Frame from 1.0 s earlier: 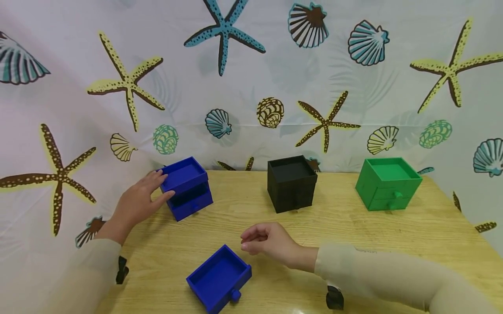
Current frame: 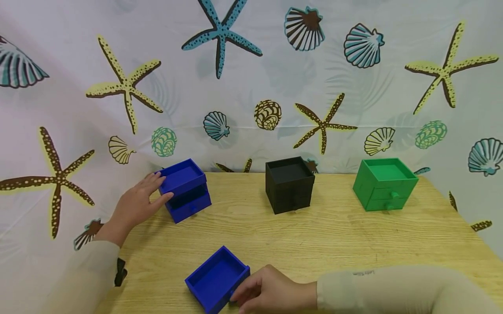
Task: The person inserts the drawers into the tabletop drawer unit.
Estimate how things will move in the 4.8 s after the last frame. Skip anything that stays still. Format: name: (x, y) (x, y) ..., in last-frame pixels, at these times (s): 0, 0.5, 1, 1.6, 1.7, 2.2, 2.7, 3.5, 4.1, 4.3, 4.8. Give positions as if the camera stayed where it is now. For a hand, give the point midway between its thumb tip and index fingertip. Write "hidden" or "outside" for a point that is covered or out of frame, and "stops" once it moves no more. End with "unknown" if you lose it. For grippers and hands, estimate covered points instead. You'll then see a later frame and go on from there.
small blue drawer with knob: (218, 279) (218, 279) (217, 279) (217, 278) (217, 277) (214, 257) (210, 232) (204, 211) (197, 208) stops
right hand: (225, 289) (224, 285) (224, 286) (222, 281) (221, 279) (217, 261) (212, 238) (204, 218) (197, 214) stops

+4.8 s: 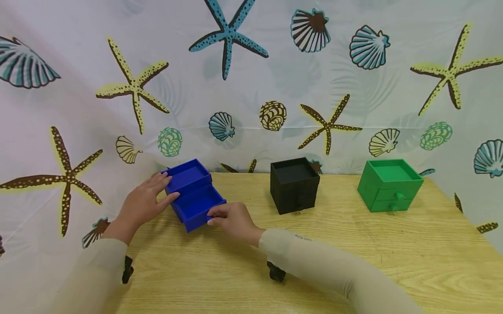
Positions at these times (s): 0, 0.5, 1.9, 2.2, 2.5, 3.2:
small blue drawer with knob: (199, 208) (199, 208) (193, 195) stops
right hand: (200, 213) (200, 213) (190, 198) stops

